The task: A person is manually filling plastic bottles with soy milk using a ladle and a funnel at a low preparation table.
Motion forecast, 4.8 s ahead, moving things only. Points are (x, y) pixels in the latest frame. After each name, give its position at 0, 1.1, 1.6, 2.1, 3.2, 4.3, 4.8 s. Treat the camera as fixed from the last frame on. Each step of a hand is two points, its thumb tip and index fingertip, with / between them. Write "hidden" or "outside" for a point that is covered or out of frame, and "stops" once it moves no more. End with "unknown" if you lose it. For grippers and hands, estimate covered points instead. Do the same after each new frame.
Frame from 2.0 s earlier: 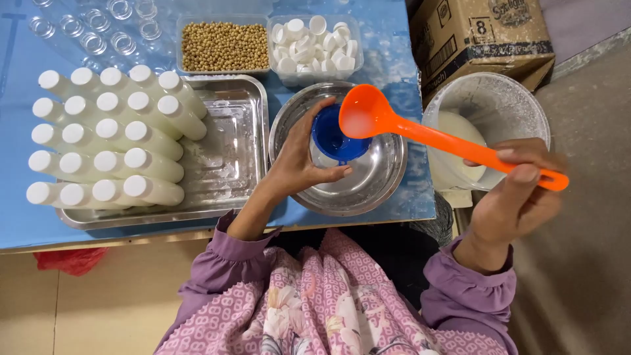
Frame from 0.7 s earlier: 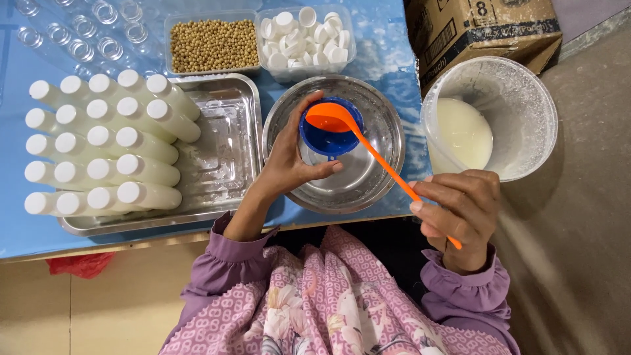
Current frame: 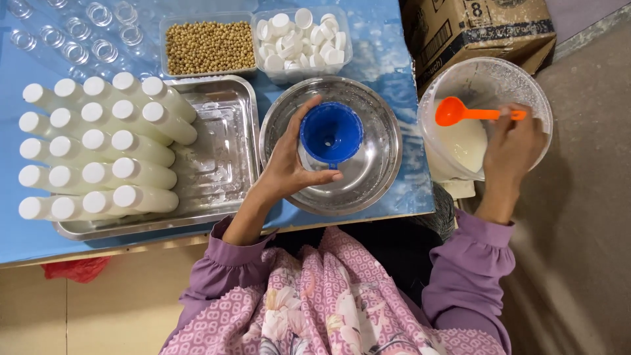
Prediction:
orange plastic ladle: (477, 114) (503, 123) (510, 118) (431, 135) (371, 166) (484, 112) (482, 124)
left hand: (343, 182)/(318, 99) (344, 180)/(327, 113) (352, 179)/(317, 97) (346, 173)/(323, 96) (351, 169)/(322, 93) (348, 175)/(323, 101) (351, 176)/(326, 101)
right hand: (504, 112)/(502, 109) (562, 131)/(548, 127) (616, 146)/(583, 134) (513, 164)/(494, 149) (391, 235)/(390, 218) (512, 112)/(512, 109) (517, 123)/(510, 119)

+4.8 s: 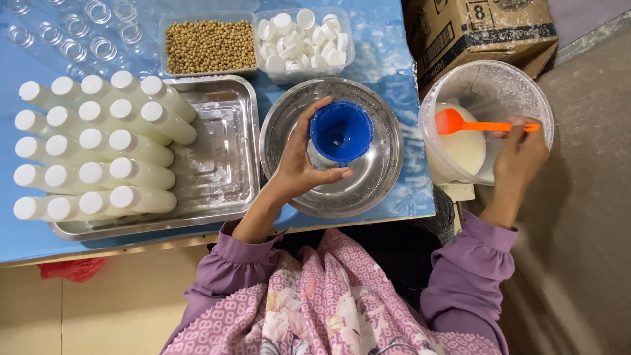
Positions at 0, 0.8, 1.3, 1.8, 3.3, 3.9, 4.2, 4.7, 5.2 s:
orange plastic ladle: (483, 126) (512, 123) (426, 152) (410, 165) (471, 126) (521, 123) (511, 127) (411, 161) (496, 116)
right hand: (519, 126)/(511, 122) (628, 153)/(609, 137) (495, 198)/(478, 181) (445, 251)/(443, 236) (490, 121)/(489, 119) (594, 137)/(576, 131) (622, 159)/(600, 145) (469, 233)/(456, 209) (525, 124)/(523, 119)

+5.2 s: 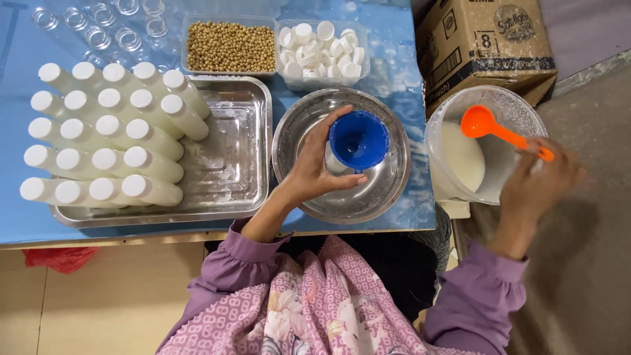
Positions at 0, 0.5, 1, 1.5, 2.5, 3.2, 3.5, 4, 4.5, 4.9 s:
orange plastic ladle: (505, 134) (461, 156) (469, 139) (458, 140) (488, 134) (506, 147) (524, 144) (505, 144) (420, 168) (458, 157)
right hand: (532, 144)/(530, 138) (460, 147)/(466, 155) (473, 133)/(477, 132) (458, 137)/(454, 138) (500, 147)/(500, 139) (551, 156)/(540, 154) (591, 163)/(573, 158) (613, 179)/(590, 166) (466, 236)/(456, 216) (523, 216)/(504, 208)

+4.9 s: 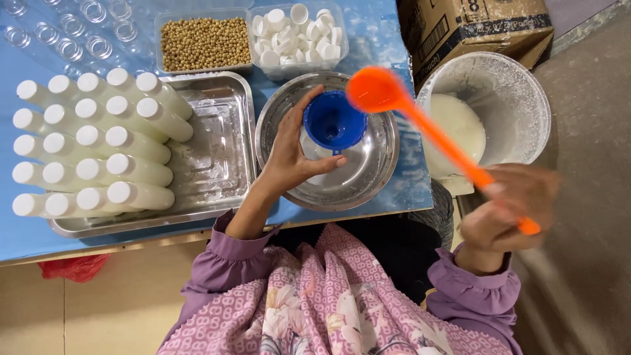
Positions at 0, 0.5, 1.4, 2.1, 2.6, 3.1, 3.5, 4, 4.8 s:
orange plastic ladle: (440, 140) (479, 114) (516, 110) (404, 151) (496, 113) (468, 114) (492, 115) (518, 104) (411, 140)
right hand: (511, 197)/(492, 190) (501, 118)/(499, 112) (611, 131)/(583, 123) (453, 228)/(444, 204) (573, 177)/(561, 155) (484, 109)/(486, 107) (541, 117)/(531, 113) (623, 121)/(591, 113) (467, 208)/(449, 185)

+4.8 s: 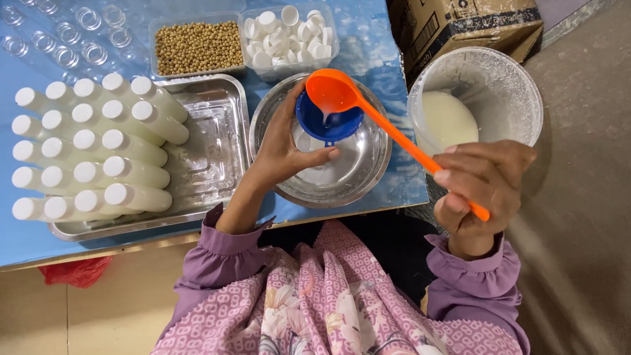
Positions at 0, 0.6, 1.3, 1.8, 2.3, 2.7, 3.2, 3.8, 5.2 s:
orange plastic ladle: (394, 134) (388, 142) (467, 116) (483, 118) (511, 105) (469, 99) (398, 128) (393, 137) (473, 117)
right hand: (450, 199)/(434, 177) (443, 203)/(429, 183) (491, 112)/(491, 109) (531, 118)/(519, 112) (609, 119)/(578, 113) (585, 119)/(552, 107) (465, 174)/(448, 160) (447, 221)/(442, 196) (512, 111)/(502, 108)

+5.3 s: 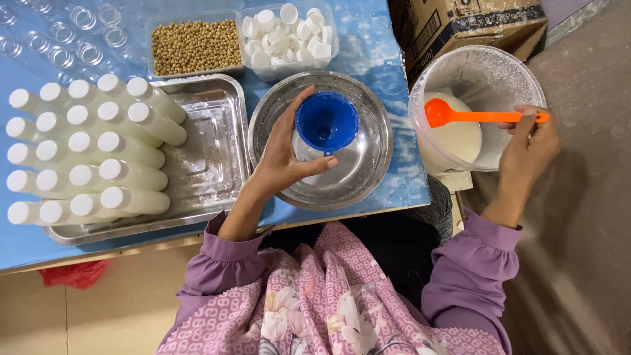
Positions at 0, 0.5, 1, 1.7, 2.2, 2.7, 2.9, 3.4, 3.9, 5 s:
orange plastic ladle: (480, 117) (460, 121) (502, 116) (454, 116) (396, 143) (389, 153) (390, 156) (395, 149) (426, 127) (335, 161)
blue plastic funnel: (326, 121) (327, 122) (326, 122) (328, 124) (326, 128) (323, 119) (322, 118) (321, 117) (277, 114) (285, 143)
left hand: (336, 165)/(313, 89) (336, 166)/(312, 91) (335, 167)/(311, 91) (334, 170)/(312, 94) (333, 168)/(309, 96) (332, 160)/(307, 83) (332, 159)/(305, 81) (333, 159)/(305, 79) (303, 154)/(248, 89) (298, 92)/(293, 64)
right hand: (528, 113)/(517, 111) (485, 109)/(482, 111) (568, 117)/(549, 112) (565, 149)/(534, 126) (463, 198)/(451, 180) (430, 235)/(431, 214) (438, 246)/(437, 221) (461, 227)/(448, 205) (484, 169)/(477, 159) (314, 40)/(319, 25)

